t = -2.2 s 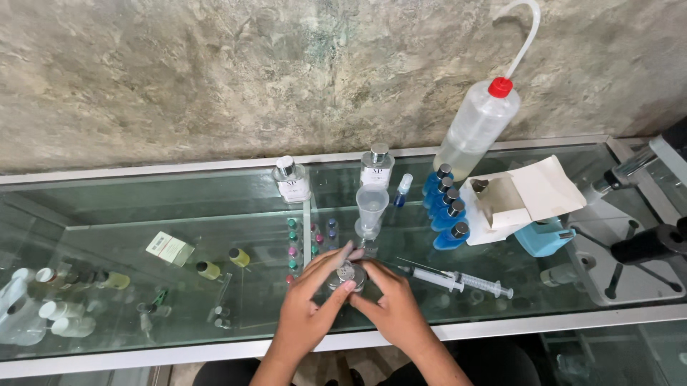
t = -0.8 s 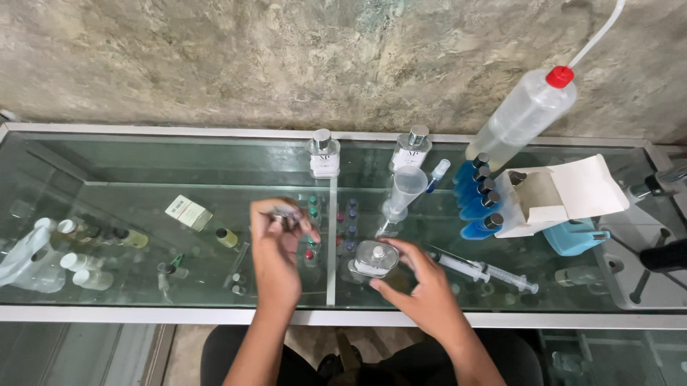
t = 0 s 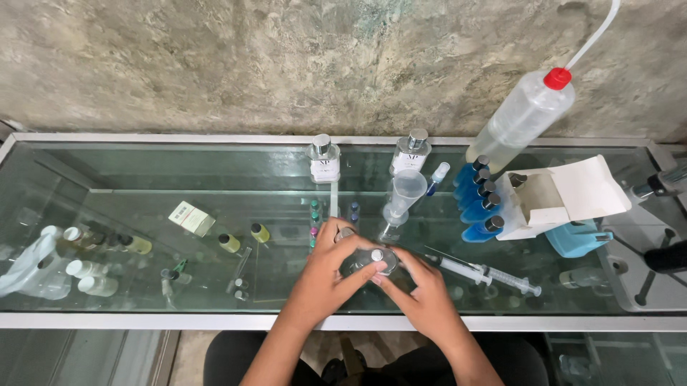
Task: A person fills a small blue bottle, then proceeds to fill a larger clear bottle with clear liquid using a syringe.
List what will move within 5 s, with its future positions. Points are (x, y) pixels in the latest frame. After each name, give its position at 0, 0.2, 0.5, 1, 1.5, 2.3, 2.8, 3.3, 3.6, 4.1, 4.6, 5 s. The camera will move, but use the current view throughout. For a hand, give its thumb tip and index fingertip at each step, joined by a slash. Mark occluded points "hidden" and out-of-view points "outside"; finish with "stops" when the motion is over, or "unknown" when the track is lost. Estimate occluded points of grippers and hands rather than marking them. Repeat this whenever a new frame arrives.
clear glass perfume bottle with white label: (372, 265) (377, 263) (375, 263) (375, 263) (374, 266) (373, 270) (374, 269) (372, 269) (373, 268) (369, 268) (369, 266) (383, 291)
silver perfume cap: (345, 235) (345, 236) (345, 237) (345, 238) (345, 240) (351, 243) (352, 241) (351, 242) (351, 243) (345, 241) (346, 240) (361, 259)
spray pump with dip tube: (377, 256) (358, 237) (257, 215) (315, 235) hidden hidden hidden hidden hidden hidden hidden hidden
clear syringe with long needle: (463, 270) (463, 270) (455, 267) (453, 278) (482, 259) (520, 205) (478, 194) (403, 200) (401, 191) (551, 234) (458, 269) (450, 258)
left hand: (381, 264)/(378, 254) (368, 246)/(366, 237) (256, 214)/(270, 214) (332, 261)/(343, 252) (395, 289)/(374, 249) (389, 287)/(370, 258) (391, 286)/(373, 265) (389, 285)/(367, 264) (388, 287)/(367, 264) (386, 281)/(366, 258) (388, 280)/(369, 254) (394, 309)/(381, 275)
right hand: (376, 277)/(375, 253) (376, 277)/(377, 250) (446, 278)/(451, 256) (450, 290)/(449, 272) (477, 269)/(492, 239) (543, 210)/(534, 187) (501, 180)/(478, 187) (404, 192)/(391, 205) (407, 187)/(390, 195) (607, 224)/(596, 212) (474, 288)/(475, 278) (447, 277)/(435, 264)

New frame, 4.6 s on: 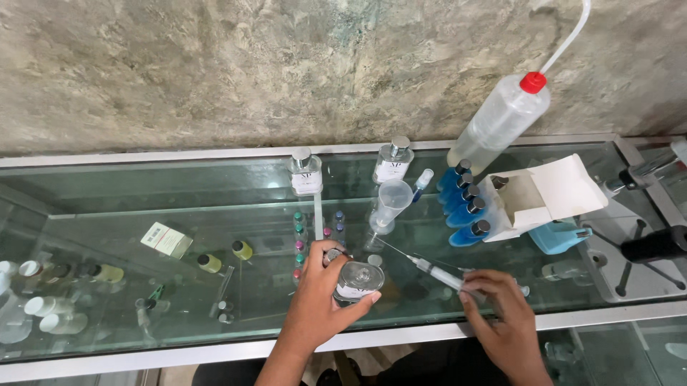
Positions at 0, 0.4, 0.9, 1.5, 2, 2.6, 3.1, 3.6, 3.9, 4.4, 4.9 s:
clear glass perfume bottle with white label: (357, 282) (374, 309) (390, 316) (370, 289) (373, 287) (364, 286) (366, 282) (368, 285) (372, 287) (367, 288) (363, 286)
silver perfume cap: (332, 257) (349, 277) (363, 281) (344, 260) (347, 259) (346, 259) (347, 255) (350, 257) (351, 260) (348, 260) (336, 254)
spray pump with dip tube: hidden hidden hidden (483, 261) (466, 272) (369, 265) (379, 270) (379, 275) (387, 275) (378, 279) (361, 272)
left hand: (378, 296)/(357, 269) (386, 327)/(370, 293) (398, 334)/(391, 294) (387, 306)/(362, 277) (391, 303)/(368, 275) (389, 302)/(372, 270) (385, 297)/(375, 266) (386, 300)/(372, 276) (390, 302)/(369, 276) (387, 303)/(369, 280) (389, 295)/(373, 275)
right hand: (464, 296)/(464, 286) (437, 289)/(424, 275) (389, 284)/(380, 280) (494, 262)/(488, 255) (467, 269)/(467, 264) (382, 278)/(369, 258) (386, 277)/(377, 268) (387, 281)/(379, 273) (397, 282)/(387, 276) (386, 287)/(387, 284) (382, 310)/(380, 259)

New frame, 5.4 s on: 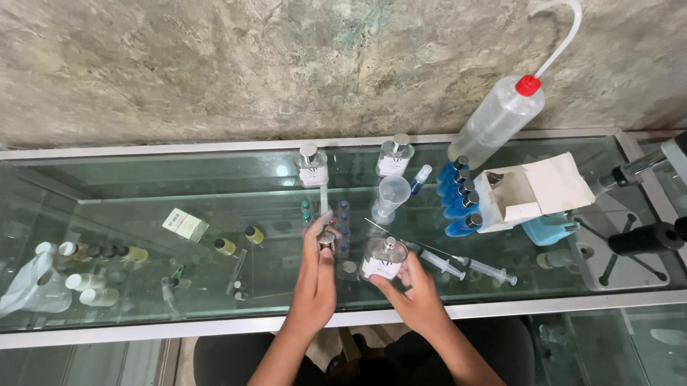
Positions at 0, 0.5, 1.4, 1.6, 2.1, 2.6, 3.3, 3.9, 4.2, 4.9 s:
clear glass perfume bottle with white label: (383, 259) (385, 269) (358, 146) (361, 150) (360, 159) stops
silver perfume cap: (325, 239) (380, 257) (361, 121) (361, 125) (360, 134) (360, 143) stops
clear syringe with long needle: (439, 263) (439, 263) (437, 261) (435, 260) (476, 258) (594, 190) (450, 140) (432, 162) (429, 166) (409, 165)
clear conical measuring cup: (391, 199) (391, 199) (391, 199) (391, 199) (391, 199) (391, 199) (385, 205) (384, 211) stops
left hand: (325, 248)/(330, 215) (385, 271)/(398, 248) (356, 158)/(354, 126) (359, 158)/(357, 128) (356, 164)/(366, 125) (360, 205)/(365, 172) (403, 224)/(393, 196) (396, 209)/(399, 204) (394, 207)/(399, 203) (388, 212)/(394, 197)
right hand: (374, 277)/(381, 258) (374, 284)/(376, 262) (436, 278)/(438, 258) (436, 278)/(434, 259) (471, 267)/(479, 241) (678, 196)/(597, 178) (483, 117)/(440, 142) (455, 138)/(440, 151) (449, 148)/(439, 149) (432, 146)/(422, 151)

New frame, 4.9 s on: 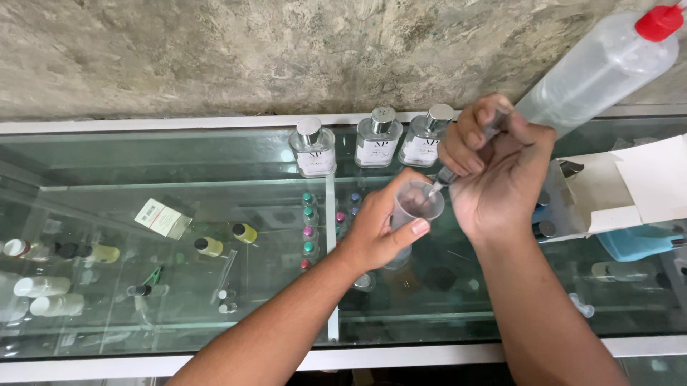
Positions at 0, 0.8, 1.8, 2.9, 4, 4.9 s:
clear syringe with long needle: (468, 150) (464, 142) (449, 149) (449, 155) (446, 155) (455, 166)
left hand: (427, 223)/(431, 197) (424, 211)/(429, 203) (445, 223)/(435, 209) (449, 223)/(432, 212) (449, 228)/(430, 215) (451, 235)/(435, 214)
right hand: (511, 119)/(489, 127) (494, 112)/(467, 121) (473, 110)/(446, 113) (479, 107)/(449, 109) (472, 107)/(446, 114) (485, 106)/(463, 112)

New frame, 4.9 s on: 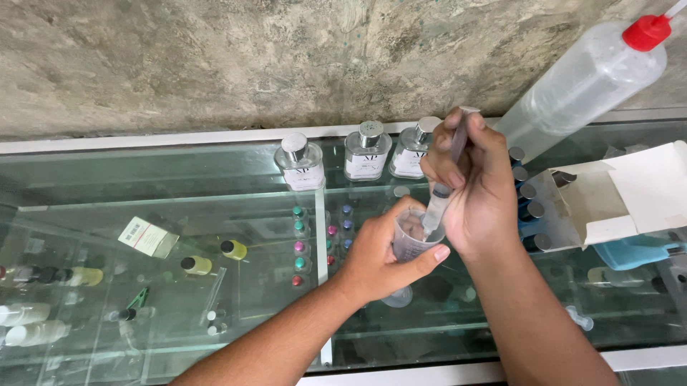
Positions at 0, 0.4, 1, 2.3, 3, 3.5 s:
clear syringe with long needle: (445, 182) (449, 182) (459, 188) (465, 180) stops
right hand: (475, 120)/(453, 126) (481, 123)/(469, 135) (512, 113)/(483, 122) (556, 121)/(509, 112) (517, 130)/(511, 135) (490, 144)/(513, 132)

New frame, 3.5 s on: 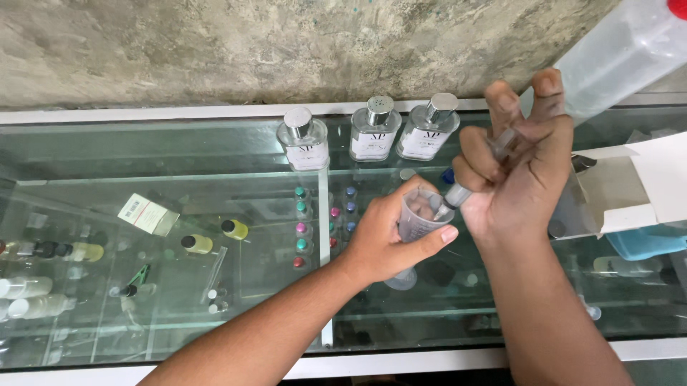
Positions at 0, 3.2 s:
clear syringe with long needle: (484, 164) (465, 168)
clear conical measuring cup: (419, 223) (434, 234)
left hand: (454, 232)/(436, 215) (366, 375)/(364, 369)
right hand: (513, 120)/(542, 105) (496, 148)/(448, 193)

